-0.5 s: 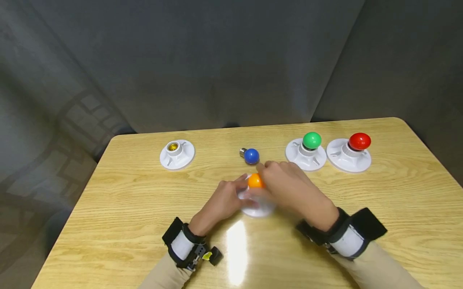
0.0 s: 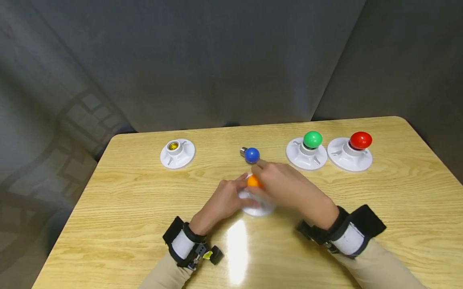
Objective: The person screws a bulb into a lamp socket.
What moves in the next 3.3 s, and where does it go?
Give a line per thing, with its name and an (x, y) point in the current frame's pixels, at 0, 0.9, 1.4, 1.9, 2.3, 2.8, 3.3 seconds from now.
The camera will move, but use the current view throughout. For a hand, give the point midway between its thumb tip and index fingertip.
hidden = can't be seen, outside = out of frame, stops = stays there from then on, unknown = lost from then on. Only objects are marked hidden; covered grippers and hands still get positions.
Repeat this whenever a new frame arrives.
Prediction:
orange light bulb: (255, 182) (256, 185) (256, 183) (256, 184) (258, 187) (229, 174) (235, 166)
blue light bulb: (251, 155) (251, 155) (251, 155) (251, 155) (251, 155) (251, 155) (267, 139)
white lamp socket: (258, 203) (258, 202) (258, 202) (258, 203) (259, 202) (234, 188) (238, 179)
left hand: (262, 194) (261, 194) (261, 195) (263, 193) (259, 194) (234, 186) (239, 179)
right hand: (255, 187) (260, 182) (260, 183) (258, 190) (254, 177) (249, 156) (266, 140)

